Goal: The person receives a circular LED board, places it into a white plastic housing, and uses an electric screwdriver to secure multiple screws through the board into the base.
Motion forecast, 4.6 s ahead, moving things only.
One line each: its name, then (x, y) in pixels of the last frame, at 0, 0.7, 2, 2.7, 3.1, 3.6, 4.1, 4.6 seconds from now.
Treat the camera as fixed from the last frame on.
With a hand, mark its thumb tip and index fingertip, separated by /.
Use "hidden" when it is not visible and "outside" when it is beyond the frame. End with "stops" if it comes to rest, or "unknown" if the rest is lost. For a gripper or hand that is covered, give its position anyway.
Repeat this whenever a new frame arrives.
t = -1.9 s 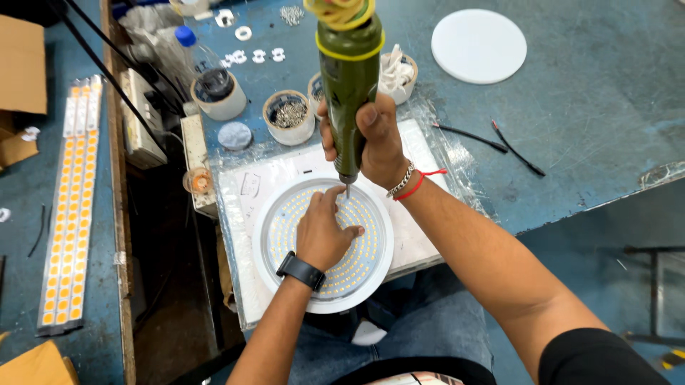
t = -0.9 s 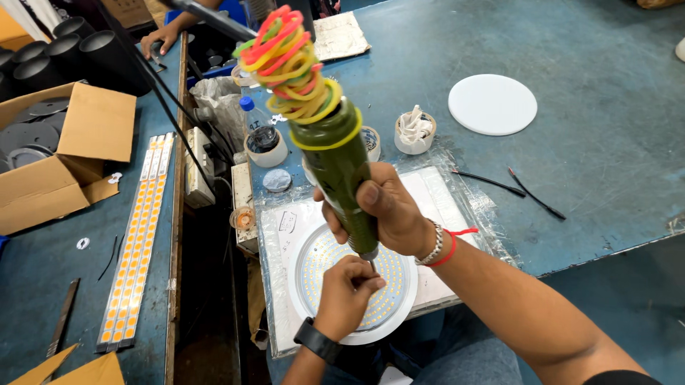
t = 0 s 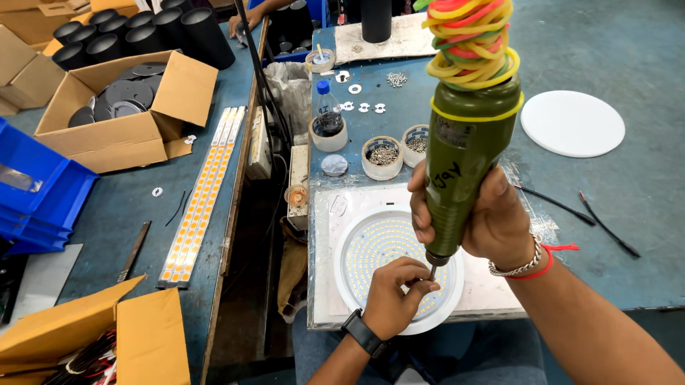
green electric screwdriver: (462, 166) (473, 215) (554, 144) (563, 181) (552, 180) (552, 166) (440, 165) (407, 183)
round white housing with LED board: (398, 269) (401, 267) (410, 261) stops
left hand: (436, 285)/(432, 281) (445, 351)/(437, 296) (422, 188)/(423, 175) (432, 131)/(431, 133) (434, 129)/(433, 133) (449, 155)/(445, 157) (422, 289)/(413, 286) (403, 288)/(395, 286)
right hand: (510, 178)/(416, 184) (511, 245)/(439, 217) (592, 168)/(518, 164) (587, 193)/(534, 187) (578, 191)/(523, 187) (584, 177)/(518, 174) (496, 182)/(398, 183) (453, 203)/(372, 199)

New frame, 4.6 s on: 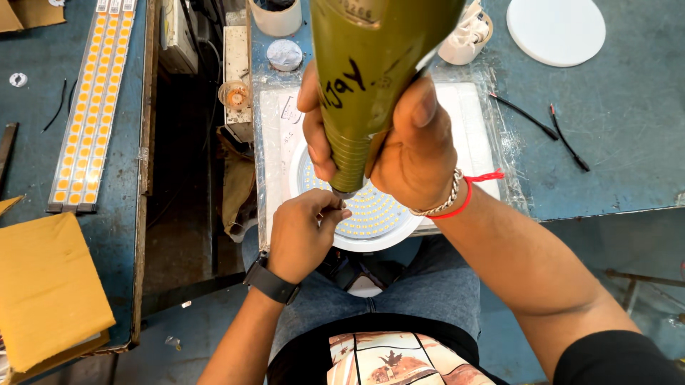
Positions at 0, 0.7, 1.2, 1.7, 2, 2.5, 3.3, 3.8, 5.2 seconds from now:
green electric screwdriver: (362, 70) (334, 81) (297, 132) (288, 160) (286, 166) (514, 124) (511, 149) (453, 104) (423, 67)
left hand: (347, 211)/(338, 208) (341, 215)/(330, 208) (358, 253)/(324, 211) (349, 238)/(334, 230) (351, 240)/(336, 229) (326, 220)/(279, 176) (316, 202)/(286, 162) (318, 204)/(287, 165) (315, 201)/(282, 165)
right hand: (435, 105)/(308, 99) (406, 120)/(296, 100) (339, 174)/(276, 156) (335, 203)/(285, 166) (337, 207)/(290, 158) (554, 160)/(434, 141) (534, 193)/(440, 167) (496, 139)/(401, 132) (467, 93)/(377, 97)

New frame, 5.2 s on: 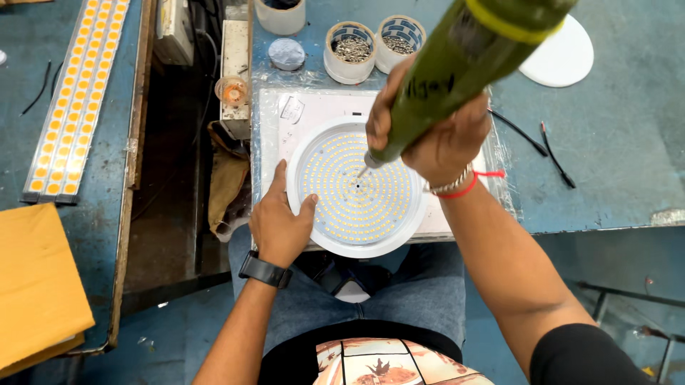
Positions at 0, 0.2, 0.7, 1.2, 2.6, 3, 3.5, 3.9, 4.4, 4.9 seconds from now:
green electric screwdriver: (444, 75) (412, 63) (411, 67) (365, 28) (463, 51) (470, 61) (449, 83) (425, 99) (424, 105) (476, 43)
right hand: (489, 103)/(393, 100) (464, 83)/(370, 87) (442, 92)/(360, 94) (408, 24)/(330, 42) (514, 70)/(417, 73) (517, 86)/(424, 85) (484, 112)/(397, 104) (462, 132)/(372, 128) (455, 136)/(372, 132) (547, 39)/(445, 53)

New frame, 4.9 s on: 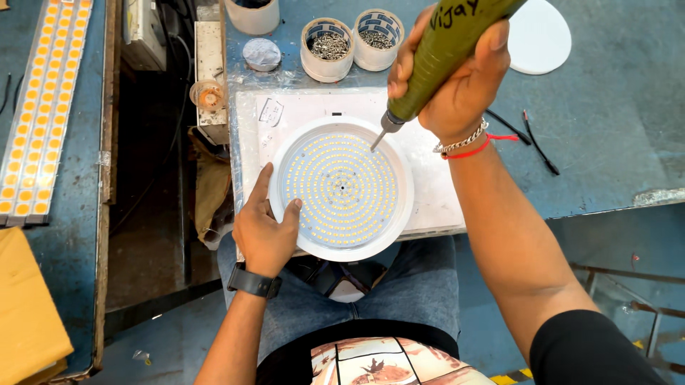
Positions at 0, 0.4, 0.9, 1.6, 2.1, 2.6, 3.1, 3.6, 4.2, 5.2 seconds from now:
green electric screwdriver: (447, 43) (445, 42) (442, 51) (383, 29) (270, 40) (125, 54) (125, 54) (125, 54) hidden (389, 47)
round white housing with LED board: (341, 188) (342, 187) (340, 190) (336, 186) (335, 189) (332, 188) (344, 171) (330, 181) (327, 202) (336, 193)
short black connector cable: (537, 147) (537, 147) (537, 147) (537, 147) (533, 132) (529, 122) (523, 147) (405, 194) (456, 162) hidden
left hand: (297, 205)/(265, 164) (296, 203)/(263, 161) (294, 208)/(263, 166) (295, 200)/(261, 161) (324, 265)/(313, 230) (309, 257)/(323, 249) (301, 222)/(294, 202) (282, 206)/(284, 184) (294, 218)/(290, 194) (319, 208)/(304, 180)
right hand: (511, 39)/(416, 54) (509, 36)/(419, 53) (512, 40)/(420, 54) (437, 35)/(381, 18) (508, 112)/(512, 104) (530, 127)/(533, 128) (514, 133)/(515, 125) (391, 199)/(384, 188) (445, 160)/(446, 151) (446, 38)/(367, 32)

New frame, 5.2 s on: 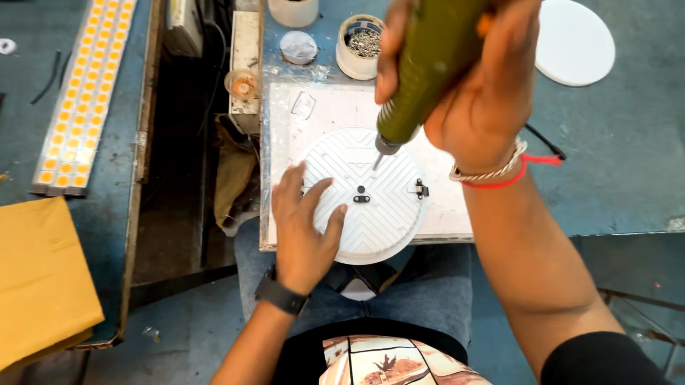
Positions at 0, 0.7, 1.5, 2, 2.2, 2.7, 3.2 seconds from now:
green electric screwdriver: (430, 53) (442, 78) (448, 94) (435, 95) (428, 92) (428, 91) (432, 66)
left hand: (341, 210)/(329, 181) (359, 199)/(362, 192) (359, 199)/(362, 194) (359, 199)/(360, 195) (360, 200)/(360, 196) (353, 198)/(358, 197) (356, 195)/(363, 191)
right hand: (501, 49)/(414, 38) (478, 108)/(401, 50) (479, 129)/(395, 83) (460, 137)/(387, 91) (455, 138)/(381, 89) (494, 121)/(393, 81) (516, 63)/(442, 30)

